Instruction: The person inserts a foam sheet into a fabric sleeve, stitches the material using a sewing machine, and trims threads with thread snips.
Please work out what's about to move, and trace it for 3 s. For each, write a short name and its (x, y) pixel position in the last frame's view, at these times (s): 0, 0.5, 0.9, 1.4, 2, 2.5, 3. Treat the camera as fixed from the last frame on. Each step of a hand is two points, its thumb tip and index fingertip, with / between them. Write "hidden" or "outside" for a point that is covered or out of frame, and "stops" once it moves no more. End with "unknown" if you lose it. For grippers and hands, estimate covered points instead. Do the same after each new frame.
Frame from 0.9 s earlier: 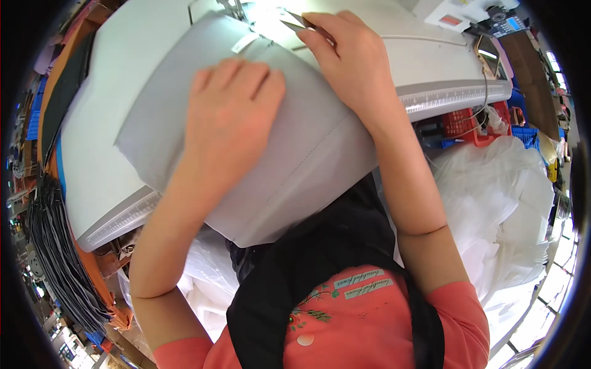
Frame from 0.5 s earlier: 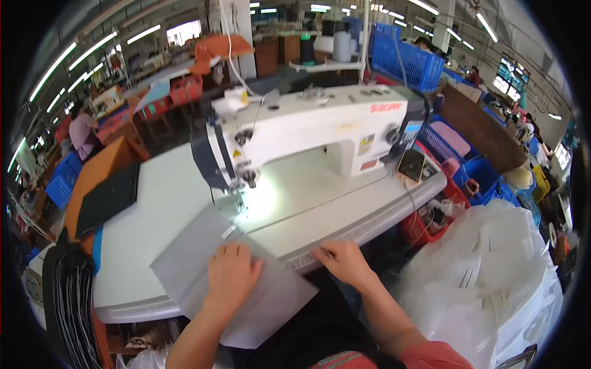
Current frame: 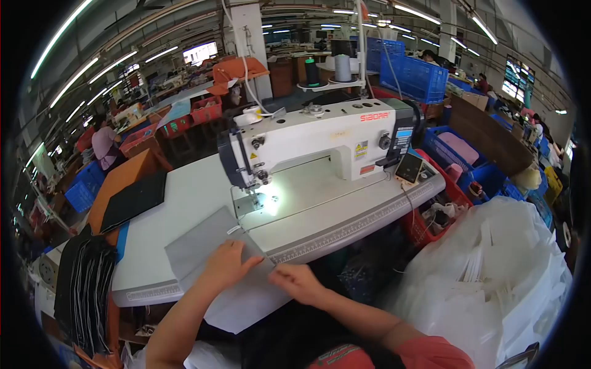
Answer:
grey and black fabric sleeve: (226, 269) (212, 280) (180, 299) (172, 270) (177, 266) (178, 260) (179, 258)
metal thread snips: (302, 263) (273, 287) (216, 296) (207, 259) (200, 237) (209, 265) (206, 262)
left hand: (261, 256)/(241, 250) (261, 254)/(242, 257) (184, 269)/(186, 269) (144, 246)/(155, 235) (174, 283)/(169, 262) (197, 287)/(191, 273) (198, 285)/(193, 272)
right hand: (278, 280)/(280, 282) (262, 296)/(254, 283) (217, 302)/(197, 291) (210, 257)/(189, 250) (205, 240)/(192, 232) (215, 264)/(203, 258) (213, 263)/(202, 258)

